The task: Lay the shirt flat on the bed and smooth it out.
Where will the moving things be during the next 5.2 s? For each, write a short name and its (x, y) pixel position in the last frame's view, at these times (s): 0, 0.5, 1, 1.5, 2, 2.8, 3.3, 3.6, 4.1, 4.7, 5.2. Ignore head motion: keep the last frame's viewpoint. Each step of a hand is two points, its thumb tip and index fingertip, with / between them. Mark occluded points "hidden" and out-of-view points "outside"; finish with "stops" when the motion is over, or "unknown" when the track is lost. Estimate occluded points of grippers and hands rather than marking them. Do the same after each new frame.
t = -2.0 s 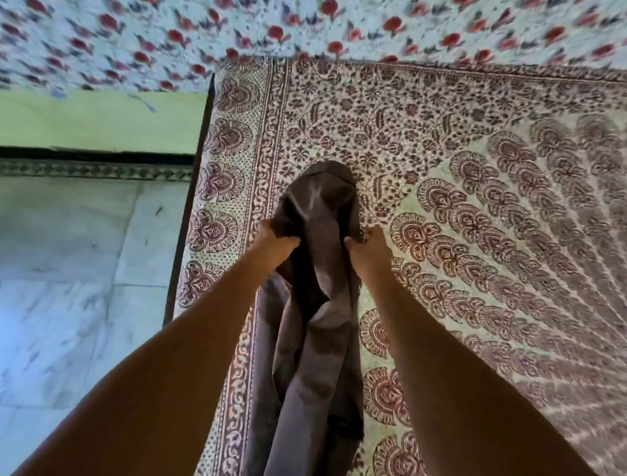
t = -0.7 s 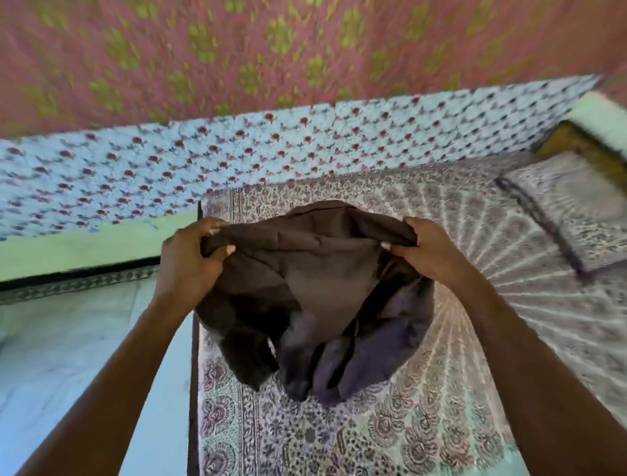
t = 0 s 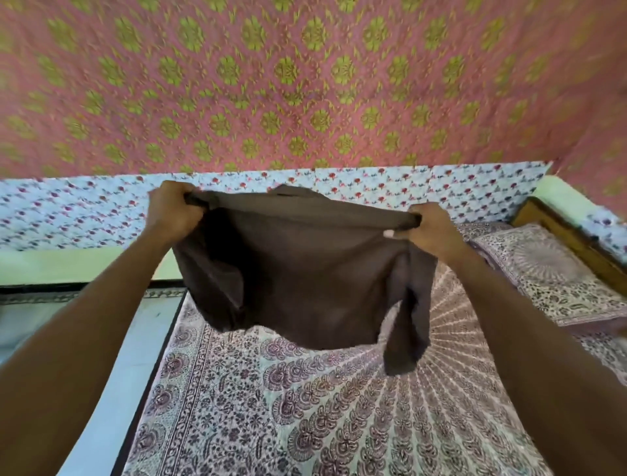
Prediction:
dark brown long-sleeved shirt: (309, 270) (339, 293) (350, 372) (356, 350) (358, 317) (348, 331) (341, 328) (341, 319) (343, 317) (333, 325) (339, 330)
left hand: (200, 209)/(204, 205) (232, 214)/(227, 221) (274, 307)/(272, 310) (275, 252)/(271, 251) (295, 261)/(297, 261) (302, 282)/(304, 279) (328, 278)/(321, 277) (321, 267)/(322, 263) (323, 266)/(317, 267) (296, 270)/(289, 269) (326, 319)/(317, 290)
right hand: (387, 236)/(406, 233) (459, 249)/(467, 248) (482, 352)/(487, 336) (452, 282)/(454, 274) (411, 268)/(410, 263) (384, 288)/(383, 286) (343, 276)/(347, 276) (348, 271)/(351, 268) (349, 272)/(352, 267) (332, 293)/(338, 283) (344, 299)/(347, 287)

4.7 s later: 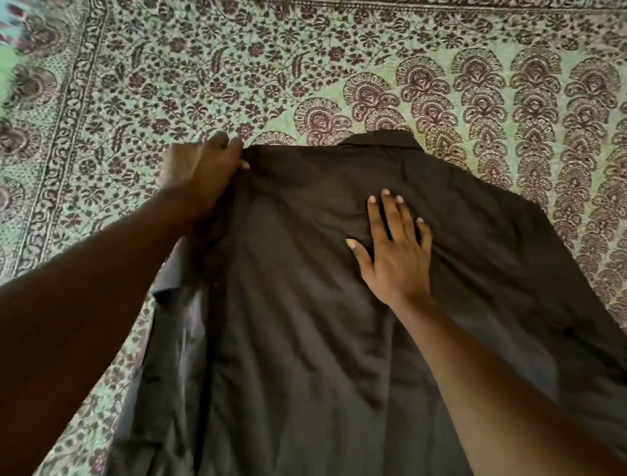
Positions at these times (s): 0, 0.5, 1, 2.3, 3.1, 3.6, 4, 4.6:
dark brown long-sleeved shirt: (348, 348) (361, 350) (367, 365) (371, 367) (360, 426) (357, 444) (357, 470) (369, 436)
left hand: (252, 159)/(235, 152) (330, 321)/(313, 226) (331, 322)/(344, 241) outside/(259, 450) outside outside outside outside
right hand: (356, 238)/(378, 202) (390, 260)/(404, 219) (419, 308)/(447, 273) outside/(354, 445) outside outside outside outside

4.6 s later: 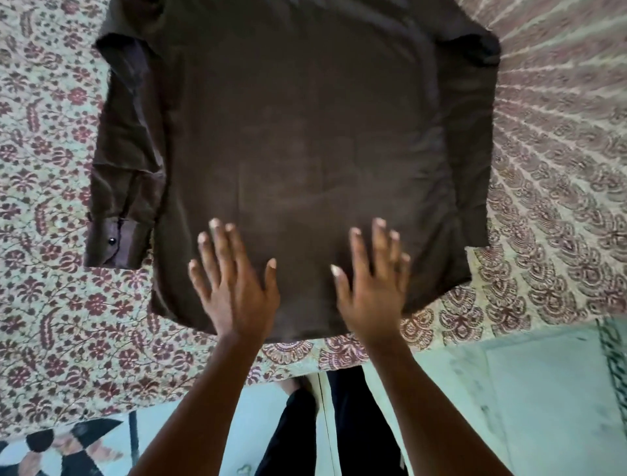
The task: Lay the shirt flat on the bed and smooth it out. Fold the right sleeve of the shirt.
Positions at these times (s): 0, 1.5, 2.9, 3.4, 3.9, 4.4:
dark brown long-sleeved shirt: (304, 123) (304, 123) (337, 70) (357, 64) (427, 12) (434, 15)
left hand: (271, 261)/(229, 231) (363, 271)/(336, 217) (519, 62)/(510, 57) (548, 46)/(519, 49) outside outside/(545, 10)
right hand: (340, 265)/(361, 231) (407, 233)/(415, 194) (555, 91)/(550, 87) (556, 110)/(571, 100) outside outside

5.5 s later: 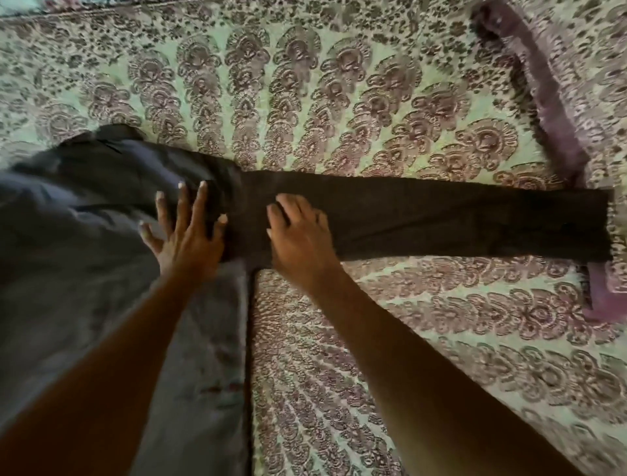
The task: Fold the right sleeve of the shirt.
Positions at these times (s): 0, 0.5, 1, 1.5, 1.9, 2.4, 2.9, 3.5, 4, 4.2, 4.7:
dark brown long-sleeved shirt: (108, 319) (87, 320) (124, 303) (183, 292) (194, 291) (199, 294) (184, 289) (123, 300) (105, 312) (104, 314) (122, 302)
left hand: (222, 218)/(202, 187) (203, 214)/(190, 185) (280, 227)/(269, 194) (369, 210)/(356, 179) (369, 215)/(359, 179) (387, 224)/(361, 179) (396, 230)/(361, 178) (281, 214)/(269, 186) (225, 222)/(210, 194) (228, 221)/(212, 193) (258, 197)/(230, 170)
right hand: (276, 238)/(277, 213) (285, 222)/(299, 188) (351, 227)/(358, 191) (454, 244)/(493, 216) (390, 224)/(399, 189) (459, 225)/(490, 196) (492, 223)/(517, 196) (404, 209)/(441, 187) (261, 225)/(274, 189) (355, 221)/(389, 192) (319, 215)/(350, 184)

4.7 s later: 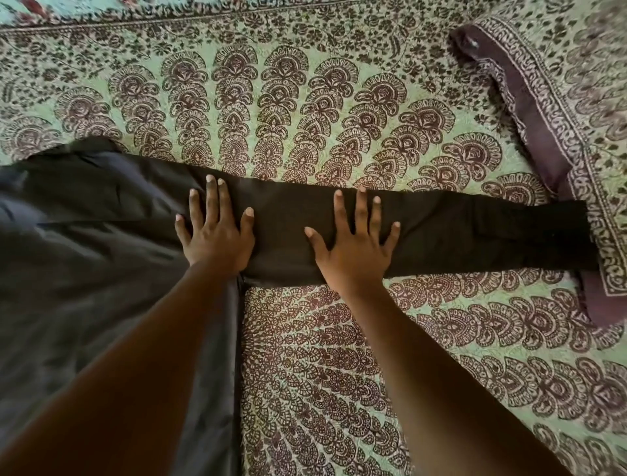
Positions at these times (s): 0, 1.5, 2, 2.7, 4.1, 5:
dark brown long-sleeved shirt: (93, 329) (225, 301) (214, 300) (138, 325) (36, 430) (36, 430)
left hand: (248, 210)/(218, 183) (398, 242)/(386, 207) (401, 250)/(387, 206) (272, 246)/(269, 224) outside/(83, 416) outside/(55, 469)
right hand: (314, 227)/(344, 195) (552, 264)/(600, 273) (420, 237)/(434, 202) (386, 229)/(408, 199) (147, 317)/(200, 278) outside/(184, 457)

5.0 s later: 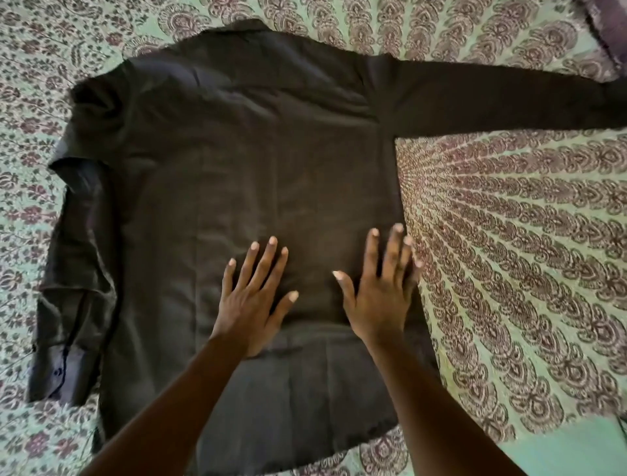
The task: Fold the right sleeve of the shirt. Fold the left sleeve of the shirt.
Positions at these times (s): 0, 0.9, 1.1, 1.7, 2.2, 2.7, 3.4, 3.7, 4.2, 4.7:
left hand: (293, 293)/(279, 251) (228, 380)/(212, 331) (209, 398)/(196, 349) (125, 416)/(114, 369) (112, 375)/(126, 336) (144, 393)/(161, 334) (150, 433)/(159, 348) (122, 472)/(121, 402) (101, 300)/(115, 266) (101, 224)/(56, 193)
right hand: (339, 268)/(378, 234) (356, 360)/(410, 354) (284, 334)/(322, 302) (190, 348)/(213, 306) (170, 372)/(185, 328) (208, 407)/(211, 369) (314, 366)/(358, 344) (155, 436)/(143, 399) (123, 399)/(117, 358) (135, 240)/(148, 192)

